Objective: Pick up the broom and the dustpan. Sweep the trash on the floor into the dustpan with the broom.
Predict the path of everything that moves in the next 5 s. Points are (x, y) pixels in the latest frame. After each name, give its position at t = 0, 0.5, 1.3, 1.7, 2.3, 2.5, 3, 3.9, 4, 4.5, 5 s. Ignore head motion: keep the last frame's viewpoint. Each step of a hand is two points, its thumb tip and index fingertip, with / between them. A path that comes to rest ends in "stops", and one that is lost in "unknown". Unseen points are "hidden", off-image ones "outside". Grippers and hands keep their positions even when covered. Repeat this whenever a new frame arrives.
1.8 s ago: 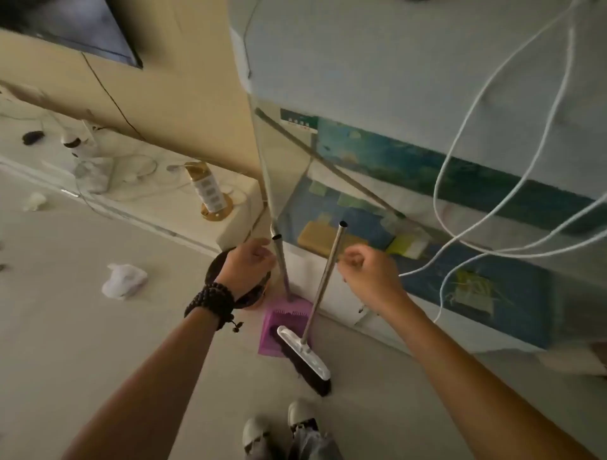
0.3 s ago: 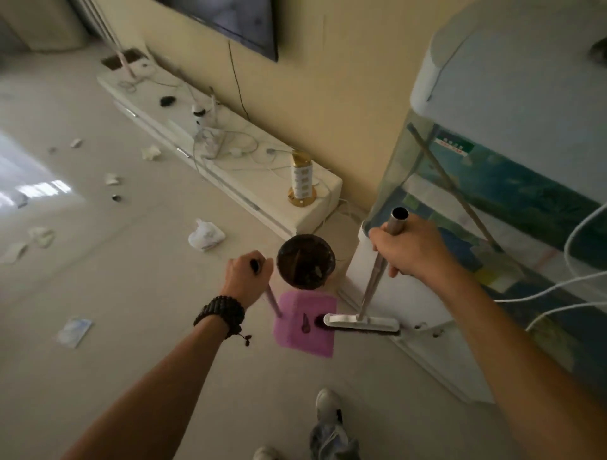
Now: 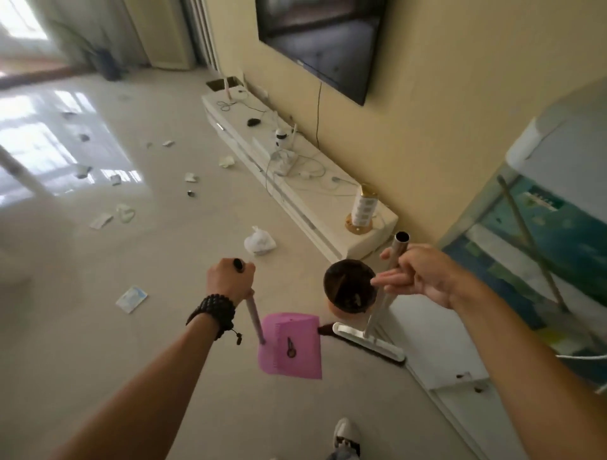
broom with metal handle: (372, 324) (236, 298) (236, 205) (238, 177) (257, 179) (252, 181) (220, 178) (76, 191) (68, 200) (43, 235) outside
pink long-handled dustpan: (288, 343) (144, 333) (190, 225) (184, 191) (210, 187) (212, 188) (206, 196) (57, 241) (46, 250) (20, 275) outside
crumpled white plastic bag: (259, 242) (259, 242) (259, 242) (259, 242) (259, 242) (259, 242) (205, 182) (61, 244) (48, 253) (23, 279) (4, 269)
blue and white flat packet: (132, 300) (132, 300) (132, 300) (132, 300) (132, 300) (132, 300) (132, 300) (132, 300) (132, 300) (132, 300) outside
left hand: (246, 266)/(245, 284) (125, 268)/(131, 290) (150, 204)/(149, 208) (163, 182)/(161, 184) (190, 186)/(189, 191) (192, 184)/(191, 194) (185, 199)/(189, 207) (8, 265)/(27, 268) outside/(19, 275) outside outside
right hand: (406, 268)/(384, 262) (273, 268)/(264, 264) (257, 207)/(253, 199) (256, 199)/(256, 202) (271, 185)/(268, 190) (262, 187)/(262, 192) (232, 181)/(229, 178) (102, 196)/(102, 196) (94, 202)/(94, 204) (68, 235)/(62, 237) (26, 215)/(18, 211)

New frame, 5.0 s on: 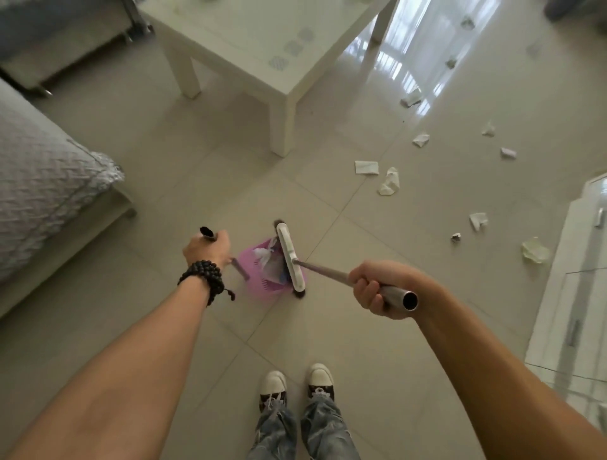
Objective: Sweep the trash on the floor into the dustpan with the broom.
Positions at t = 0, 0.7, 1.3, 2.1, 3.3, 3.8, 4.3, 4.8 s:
broom with metal handle: (311, 267) (498, 134) (480, 81) (431, 50) (511, 33) outside outside outside
pink long-handled dustpan: (263, 270) (396, 142) (394, 87) (400, 66) (465, 43) (465, 19) outside outside
crumpled white plastic bag: (267, 260) (335, 176) (340, 151) (353, 147) (390, 127) (392, 109) (382, 82) (380, 83)
blue and white flat packet: (277, 269) (406, 143) (397, 91) hidden (469, 49) (472, 28) outside outside
long crumpled tissue: (390, 182) (390, 182) (390, 182) (420, 45) (475, 41) (471, 18) outside outside
left hand: (220, 232)/(225, 249) (351, 107)/(359, 117) (379, 44)/(375, 59) (389, 39)/(393, 44) (449, 17)/(447, 28) (438, 5)/(444, 7) outside outside
right hand: (352, 286)/(354, 285) (503, 160)/(504, 158) (481, 100)/(482, 91) (436, 56)/(426, 62) (520, 44)/(513, 51) outside outside outside

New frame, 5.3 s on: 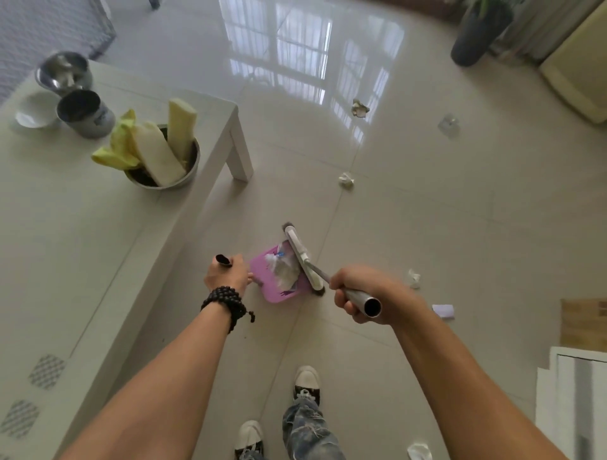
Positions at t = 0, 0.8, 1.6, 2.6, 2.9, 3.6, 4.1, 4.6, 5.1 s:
broom with metal handle: (317, 270) (402, 105) (415, 58) outside outside outside outside outside outside
pink long-handled dustpan: (274, 274) (321, 148) (368, 104) (362, 17) outside outside outside outside outside
creased white paper wrapper: (289, 270) (334, 130) hidden hidden hidden hidden hidden hidden hidden
crumpled greyish wrapper: (359, 109) (359, 109) (359, 109) (359, 109) (359, 109) outside hidden hidden hidden
small clear plastic box: (449, 124) (449, 124) (449, 124) (449, 124) (449, 124) (449, 124) (449, 124) outside outside
left hand: (234, 259)/(242, 265) (286, 125)/(294, 138) (342, 81)/(344, 95) outside/(335, 7) outside outside outside outside outside
right hand: (337, 290)/(332, 288) (413, 135)/(409, 140) (431, 65)/(433, 56) outside outside outside outside outside outside

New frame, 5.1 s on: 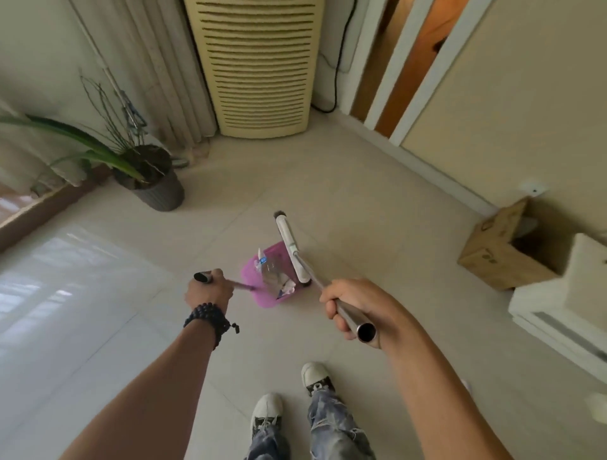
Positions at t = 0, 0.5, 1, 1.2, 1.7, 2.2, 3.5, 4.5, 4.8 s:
broom with metal handle: (306, 267) (509, 355) outside outside outside outside outside outside outside
pink long-handled dustpan: (268, 276) (388, 306) (488, 385) (510, 402) (555, 441) (555, 436) outside outside outside
small clear plastic box: (274, 267) (398, 297) (505, 390) (525, 407) (574, 454) hidden hidden hidden hidden
small twisted tissue scrap: (430, 416) (430, 416) (430, 416) (430, 416) outside outside hidden hidden hidden
left hand: (214, 275)/(227, 284) (333, 283)/(343, 293) (468, 337)/(461, 352) (503, 351)/(489, 361) (550, 391)/(542, 401) (542, 375)/(544, 389) outside outside outside
right hand: (325, 302)/(329, 303) (515, 423)/(532, 424) outside outside outside outside outside outside outside

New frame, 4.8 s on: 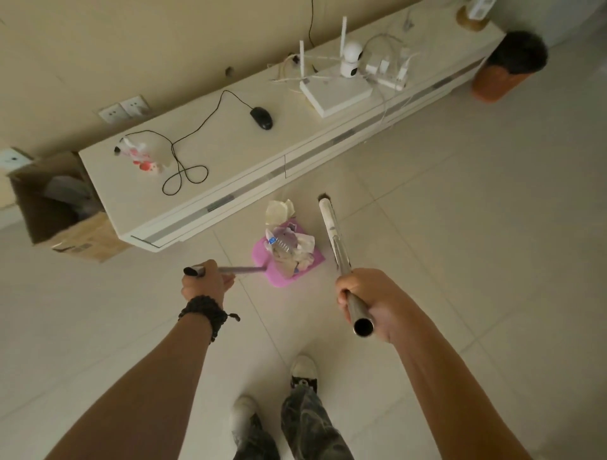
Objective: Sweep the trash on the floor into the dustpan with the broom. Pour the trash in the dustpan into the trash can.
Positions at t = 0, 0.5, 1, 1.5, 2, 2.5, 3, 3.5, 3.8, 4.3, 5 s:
broom with metal handle: (340, 256) (276, 216) (259, 257) (334, 247) (547, 205) outside outside outside outside outside outside
pink long-handled dustpan: (284, 256) (214, 261) (219, 258) (267, 238) (423, 170) (533, 97) (591, 31) outside outside outside outside
crumpled white tissue: (304, 244) (252, 253) hidden hidden hidden hidden hidden hidden hidden hidden hidden
crumpled cream paper: (279, 212) (279, 212) (214, 242) (282, 227) hidden hidden hidden hidden hidden hidden hidden
left hand: (211, 266)/(220, 271) (154, 242)/(164, 251) (166, 248)/(170, 259) (208, 228)/(219, 237) (363, 143)/(381, 157) (507, 32)/(504, 53) outside outside outside outside outside
right hand: (340, 296)/(342, 294) (286, 241)/(283, 238) (300, 278)/(299, 277) (377, 277)/(383, 276) (606, 239)/(580, 237) outside outside outside outside outside outside

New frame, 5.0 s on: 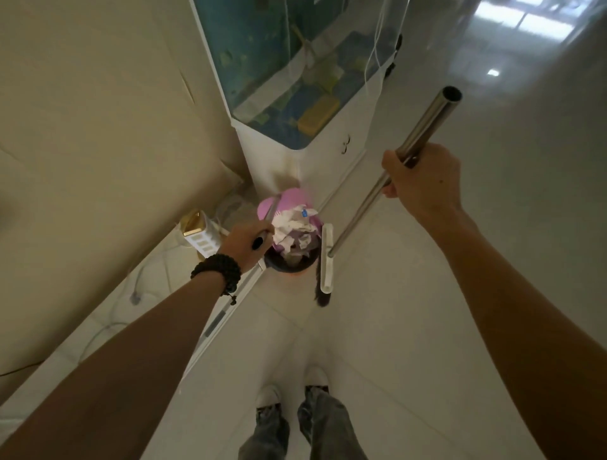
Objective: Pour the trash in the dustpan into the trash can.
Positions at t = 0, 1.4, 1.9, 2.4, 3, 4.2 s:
broom with metal handle: (353, 223) (330, 229) (321, 227) (321, 225) (325, 234) (296, 221)
pink long-handled dustpan: (287, 211) (279, 210) (274, 219) (270, 212) (267, 207) (216, 318)
crumpled white plastic bag: hidden hidden (266, 227) (266, 233) (235, 260) (235, 260)
blue and white flat packet: hidden (269, 214) (266, 226) (265, 241) hidden hidden
left hand: (268, 234)/(269, 236) (242, 270)/(252, 262) (229, 268)/(240, 261) (241, 267)/(249, 257) (224, 276)/(240, 264) (183, 199)/(158, 221)
right hand: (389, 146)/(387, 163) (360, 151)/(363, 170) (347, 157)/(351, 175) (346, 155)/(349, 171) (358, 162)/(360, 182) (314, 139)/(321, 148)

